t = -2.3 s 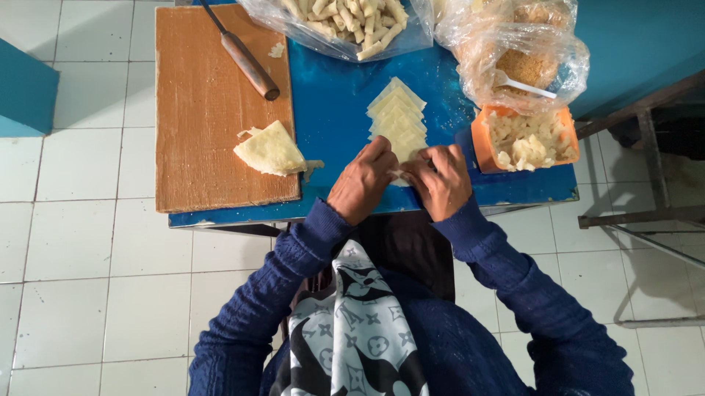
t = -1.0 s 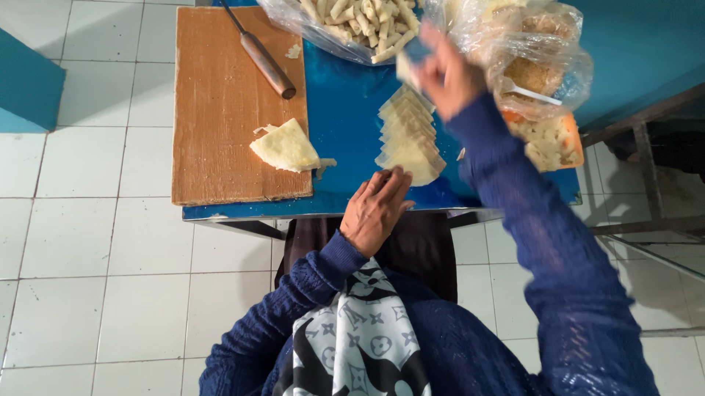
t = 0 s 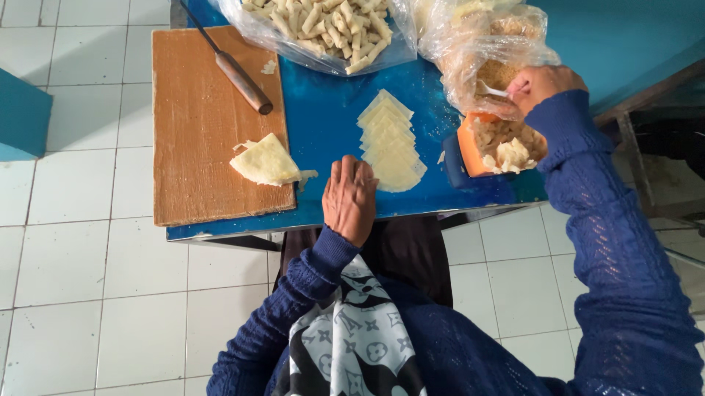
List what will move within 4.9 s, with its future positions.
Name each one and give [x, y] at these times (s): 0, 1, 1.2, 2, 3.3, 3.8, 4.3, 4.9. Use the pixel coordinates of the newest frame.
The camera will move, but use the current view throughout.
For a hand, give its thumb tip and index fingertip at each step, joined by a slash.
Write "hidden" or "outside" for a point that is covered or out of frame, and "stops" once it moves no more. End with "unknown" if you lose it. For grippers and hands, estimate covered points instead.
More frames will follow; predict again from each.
white plastic spoon: [503, 95] [467, 128] [425, 168] [414, 180] [512, 99] stops
left hand: [374, 182]/[368, 175] [374, 183]/[368, 159] [376, 182]/[371, 159] [380, 181]/[375, 155] [386, 200]/[385, 174] [386, 199]/[385, 174] [390, 201]/[386, 175] [382, 175]/[384, 171]
right hand: [506, 85]/[507, 86] [494, 134]/[486, 126] [445, 169]/[445, 167] [443, 182]/[435, 176] [421, 184]/[418, 173] [418, 177]/[422, 174] [409, 186]/[411, 179] [402, 167]/[405, 166]

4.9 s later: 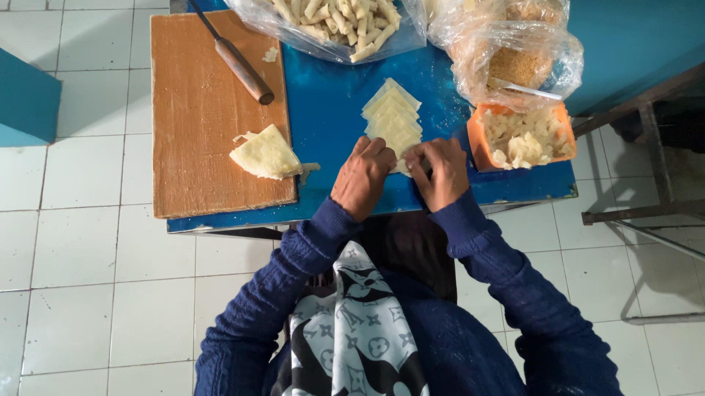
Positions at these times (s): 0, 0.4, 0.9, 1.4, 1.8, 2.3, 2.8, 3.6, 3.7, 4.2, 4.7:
right hand: [409, 159]/[412, 159] [398, 174]/[407, 162] [407, 177]/[402, 171] [415, 183]/[403, 177] [421, 183]/[405, 175] [425, 182]/[403, 172] [423, 183]/[397, 172] [420, 186]/[390, 177] [420, 185]/[394, 179] [401, 165]/[407, 159] [401, 163]/[407, 155]

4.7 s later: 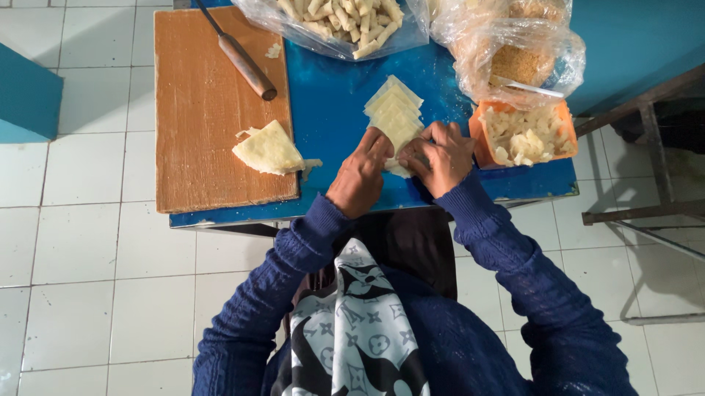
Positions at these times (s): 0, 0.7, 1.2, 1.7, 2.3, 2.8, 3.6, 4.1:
thin pastry wrapper / small roll: [395, 165] [401, 163] [399, 163] [396, 148] [405, 119] hidden hidden hidden
left hand: [376, 165]/[389, 151] [393, 159]/[389, 158] [394, 163]/[395, 151] [390, 187]/[397, 160] [405, 197]/[405, 162] [410, 196]/[420, 166] [379, 172]/[367, 159] [374, 166]/[367, 159]
right hand: [402, 161]/[408, 153] [403, 164]/[406, 154] [412, 162]/[406, 150] [422, 155]/[400, 129] [404, 113]/[403, 69] unknown

